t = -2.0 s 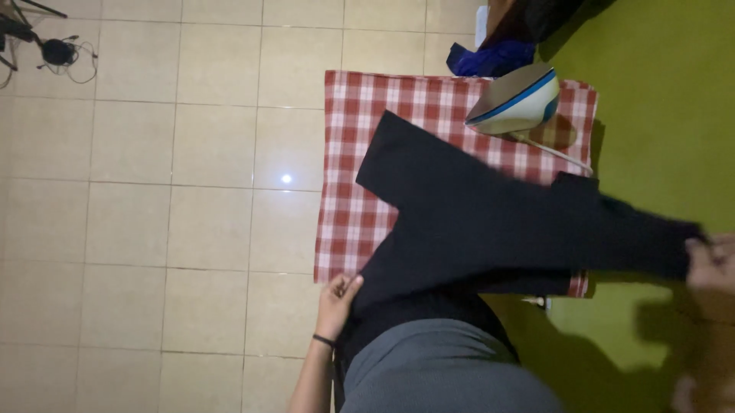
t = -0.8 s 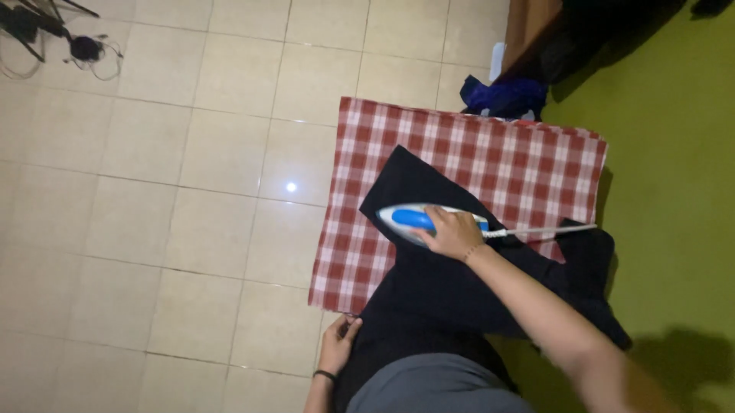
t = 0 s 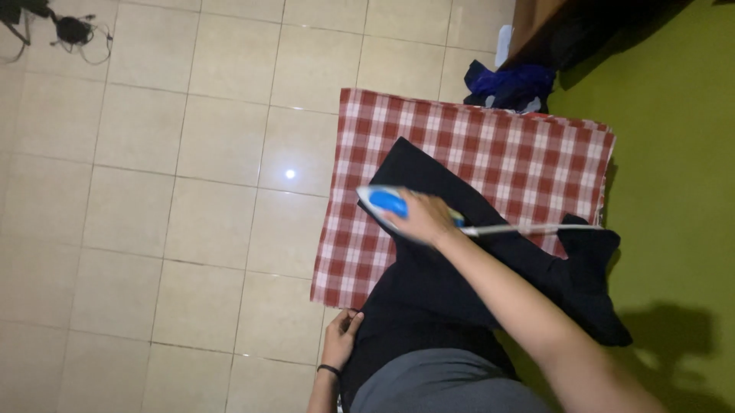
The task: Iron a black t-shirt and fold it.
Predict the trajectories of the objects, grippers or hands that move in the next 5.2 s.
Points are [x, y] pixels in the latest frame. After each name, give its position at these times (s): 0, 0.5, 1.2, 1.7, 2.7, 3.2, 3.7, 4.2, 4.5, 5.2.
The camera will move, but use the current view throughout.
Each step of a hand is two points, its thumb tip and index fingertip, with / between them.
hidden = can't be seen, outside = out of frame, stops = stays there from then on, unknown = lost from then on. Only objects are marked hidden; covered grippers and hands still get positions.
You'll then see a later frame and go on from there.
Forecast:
black t-shirt: [448, 275] [449, 266] [456, 258] [467, 260] [511, 309] [526, 279] [429, 204] [343, 138] [386, 167] [389, 191]
white and blue iron: [407, 213] [432, 184] [501, 132] [585, 149] [606, 170] stops
left hand: [360, 315]/[360, 321] [359, 316]/[358, 323] [358, 316]/[356, 321] [364, 307]/[359, 304] [511, 298]/[512, 285] [167, 65]/[172, 57] unknown
right hand: [385, 212]/[400, 191] [417, 169]/[438, 153] [486, 141]/[502, 111] [568, 169]/[576, 139] [627, 336]/[630, 313] outside unknown

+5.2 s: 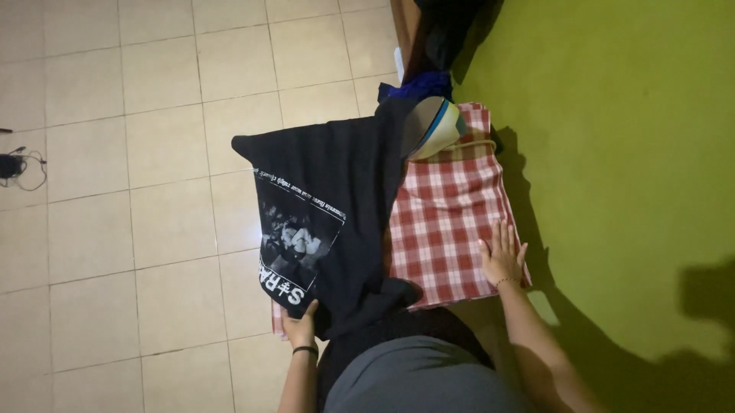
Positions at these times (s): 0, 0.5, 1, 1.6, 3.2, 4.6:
black t-shirt: [333, 218] [318, 225] [314, 221] [308, 200] [271, 80] [374, 196]
white and blue iron: [436, 126] [419, 130] [493, 103] [419, 115] [621, 41] [537, 229]
left hand: [317, 301]/[295, 298] [310, 321]/[307, 306] [255, 312]/[263, 301] [248, 263]/[223, 248] [109, 98]/[92, 53] [227, 265]/[222, 258]
right hand: [483, 241]/[498, 221] [434, 149]/[446, 129] [506, 123]/[498, 109] [422, 144]/[417, 141] [622, 73]/[646, 22] [501, 249]/[523, 253]

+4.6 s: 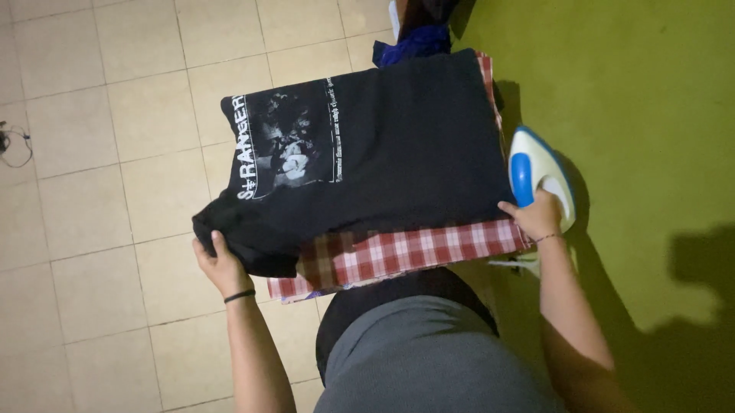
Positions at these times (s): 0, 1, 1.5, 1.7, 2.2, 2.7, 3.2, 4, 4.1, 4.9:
black t-shirt: [367, 155] [345, 138] [345, 64] [340, 26] [375, 157] [386, 159] [383, 156] [383, 152] [384, 151] [377, 149]
white and blue iron: [540, 178] [570, 53] outside [683, 7] [633, 172] [579, 215] [377, 213] [402, 219] [405, 218] [460, 197]
left hand: [217, 231]/[211, 224] [172, 216]/[187, 199] [92, 43]/[103, 36] outside [235, 281]/[243, 284] [281, 294]/[280, 286] [269, 248]/[269, 256] [271, 247]/[271, 255] [273, 240]/[268, 248] [331, 268]/[329, 257]
right hand: [501, 207]/[523, 211] [546, 86]/[555, 81] outside outside [595, 194]/[605, 189] [552, 223]/[555, 228] [366, 227]/[377, 204] [387, 232]/[397, 212] [389, 236]/[397, 214] [448, 202]/[460, 188]

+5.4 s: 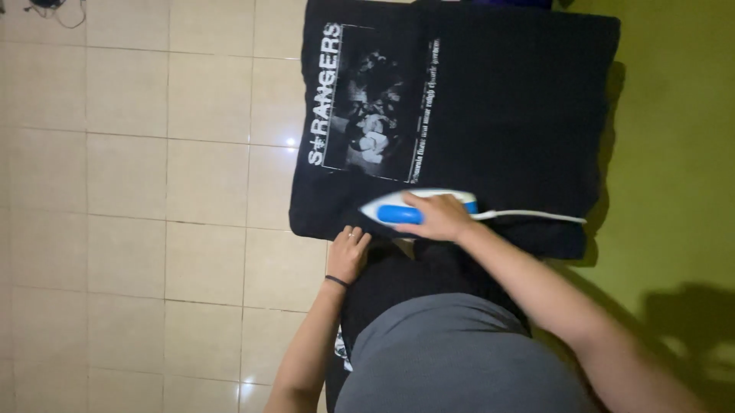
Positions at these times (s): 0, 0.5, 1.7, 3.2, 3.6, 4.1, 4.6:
black t-shirt: [454, 126] [452, 133] [452, 133] [452, 133] [452, 133] [449, 147] [446, 149]
white and blue iron: [417, 211] [389, 206] [672, 7] [668, 82] [692, 62] [650, 67] [621, 93]
left hand: [366, 246]/[366, 239] [378, 250]/[368, 253] [428, 192]/[437, 164] [419, 194]/[422, 167] [300, 236]/[284, 226] [325, 269]/[323, 258] [311, 270]/[310, 268]
right hand: [401, 231]/[407, 201] [368, 222]/[383, 194] [598, 51]/[621, 60] [591, 120]/[615, 102] [629, 100]/[649, 78] [614, 98]/[625, 81] [576, 260]/[583, 259]

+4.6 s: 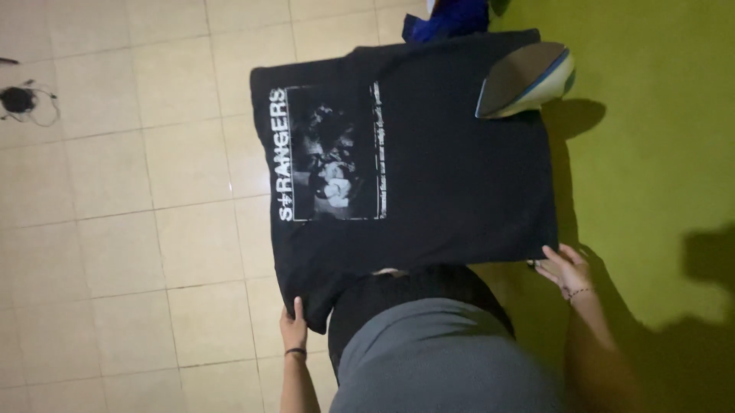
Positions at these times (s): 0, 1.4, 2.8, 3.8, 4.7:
black t-shirt: [408, 163] [399, 150] [400, 155] [397, 144] [403, 140]
white and blue iron: [527, 80] [527, 80] [527, 80] [527, 80] [495, 177]
left hand: [299, 299]/[299, 297] [245, 123]/[247, 113] [256, 229]/[256, 231] [382, 201]/[368, 173] [268, 230]/[262, 240]
right hand: [548, 247]/[557, 245] [543, 164]/[550, 157] [555, 165]/[566, 179] [501, 183]/[508, 156] [504, 184]/[517, 164]

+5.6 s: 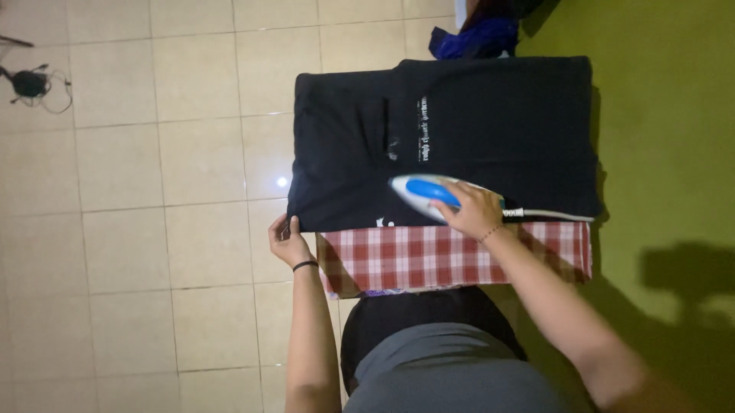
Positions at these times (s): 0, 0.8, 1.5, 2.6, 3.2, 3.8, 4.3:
black t-shirt: [446, 143] [437, 145] [437, 145] [421, 138] [434, 136] stops
white and blue iron: [442, 200] [561, 175] [611, 209] [378, 192] [371, 192] [429, 176] [544, 173]
left hand: [296, 217]/[286, 215] [451, 211]/[444, 183] [485, 245]/[490, 204] [319, 213]/[304, 213] [322, 217]/[316, 221] [325, 219]/[319, 225] [340, 134]/[321, 120]
right hand: [430, 202]/[438, 181] [568, 164]/[588, 158] [632, 187]/[646, 186] [363, 206]/[358, 181] [356, 210]/[349, 187] [419, 178]/[426, 155] [545, 165]/[561, 148]

